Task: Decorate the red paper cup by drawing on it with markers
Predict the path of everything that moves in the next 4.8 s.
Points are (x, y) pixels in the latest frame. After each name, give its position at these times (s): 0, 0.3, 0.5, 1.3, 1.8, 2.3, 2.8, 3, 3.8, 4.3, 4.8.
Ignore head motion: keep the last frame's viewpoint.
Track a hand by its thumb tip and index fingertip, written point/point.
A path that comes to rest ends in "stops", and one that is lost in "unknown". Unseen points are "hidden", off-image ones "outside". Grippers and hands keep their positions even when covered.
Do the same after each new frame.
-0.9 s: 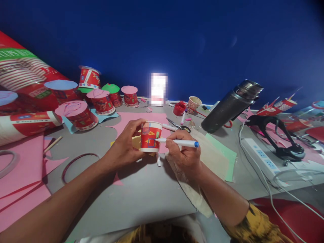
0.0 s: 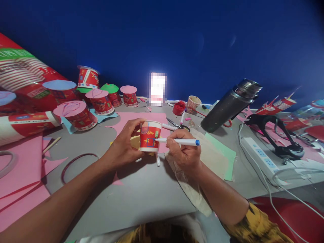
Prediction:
white marker with blue end: (177, 141) (176, 142) (177, 141) (177, 143) (175, 145) (176, 144) (177, 143) (178, 141) (176, 142) (171, 147) (173, 146)
right hand: (168, 139)/(167, 145) (168, 140)/(167, 146) (168, 139)/(167, 146) (168, 141)/(167, 148) (165, 143)/(164, 149) (166, 141)/(165, 149) (168, 140)/(166, 147) (168, 140)/(167, 146) (167, 141)/(165, 146) (161, 146)/(160, 151) (164, 143)/(163, 149)

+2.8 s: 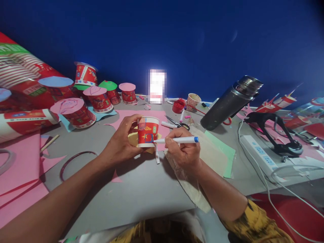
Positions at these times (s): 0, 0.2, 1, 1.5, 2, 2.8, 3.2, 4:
white marker with blue end: (176, 140) (177, 139) (175, 140) (170, 145) (172, 144) (174, 140) (172, 143) (172, 143)
right hand: (167, 138)/(165, 145) (167, 138)/(166, 144) (166, 138)/(164, 144) (160, 144)/(158, 148) (163, 141)/(162, 147) stops

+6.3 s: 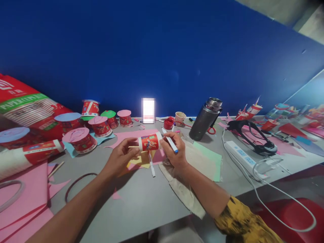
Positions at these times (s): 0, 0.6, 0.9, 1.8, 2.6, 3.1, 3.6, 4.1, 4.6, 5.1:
red patterned paper cup: (150, 142) (141, 141) (138, 143) (143, 144) (139, 144) stops
white marker with blue end: (171, 142) (159, 154) (158, 161) (163, 152) (162, 151) (165, 144) stops
left hand: (142, 146)/(139, 140) (150, 155)/(139, 137) (147, 153)/(134, 136) (143, 160)/(137, 132) (139, 155)/(137, 134) (135, 153)/(135, 133) (134, 153)/(132, 134) (135, 152)/(132, 134) (132, 154)/(133, 131) (138, 156)/(134, 135)
right hand: (161, 142)/(163, 138) (152, 153)/(150, 152) (151, 162)/(148, 160) (156, 149)/(155, 151) (156, 149)/(153, 147) (160, 139)/(160, 145) (158, 141)/(162, 146) (157, 143)/(161, 147) stops

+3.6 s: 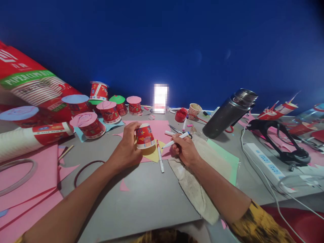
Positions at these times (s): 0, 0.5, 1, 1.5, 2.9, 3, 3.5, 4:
white marker with blue end: (176, 140) (175, 141) (176, 141) (177, 140) (173, 145) stops
left hand: (143, 145)/(142, 125) (144, 144)/(141, 124) (140, 146)/(142, 122) (148, 149)/(144, 126) (151, 150)/(148, 128) stops
right hand: (170, 136)/(173, 141) (169, 138)/(172, 142) (169, 139)/(172, 141) (170, 138)/(171, 141) (165, 146)/(165, 146) stops

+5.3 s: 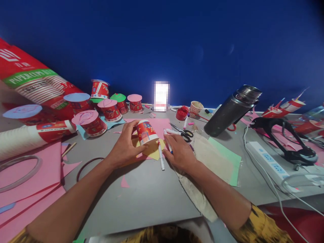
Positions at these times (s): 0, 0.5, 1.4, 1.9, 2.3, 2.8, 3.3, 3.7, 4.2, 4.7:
red patterned paper cup: (147, 133) (146, 133) (142, 131) (142, 131) (147, 137) (148, 139) stops
white marker with blue end: (169, 146) (164, 140) stops
white marker with red tip: (161, 155) (161, 155) (160, 160) (184, 143) (180, 148) (163, 150) (163, 150) (163, 150) (166, 150) (169, 148)
left hand: (150, 143)/(142, 122) (141, 146)/(141, 123) (141, 143)/(137, 121) (142, 141)/(138, 120) (154, 149)/(145, 126) (157, 153)/(147, 128) stops
right hand: (165, 149)/(162, 136) (165, 150)/(162, 141) (161, 156)/(158, 159) (175, 138)/(172, 141) (173, 143)/(171, 145) (165, 150)/(163, 153) (164, 149)/(162, 153) (164, 149)/(162, 153) (163, 148)/(162, 151) (166, 147)/(165, 151)

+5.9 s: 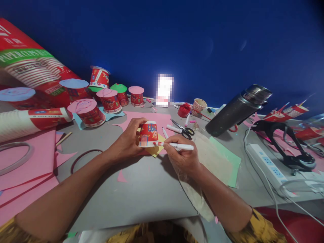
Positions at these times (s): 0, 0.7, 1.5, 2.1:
red patterned paper cup: (148, 134) (149, 134) (148, 134) (144, 129)
white marker with red tip: (175, 145) (176, 145) (177, 143) (192, 127)
left hand: (156, 148)/(148, 122) (156, 148)/(148, 123) (156, 147)/(148, 122) (152, 137)/(141, 119)
right hand: (165, 143)/(164, 147) (167, 143)/(166, 146) (168, 143)/(167, 144) (189, 120)/(186, 126)

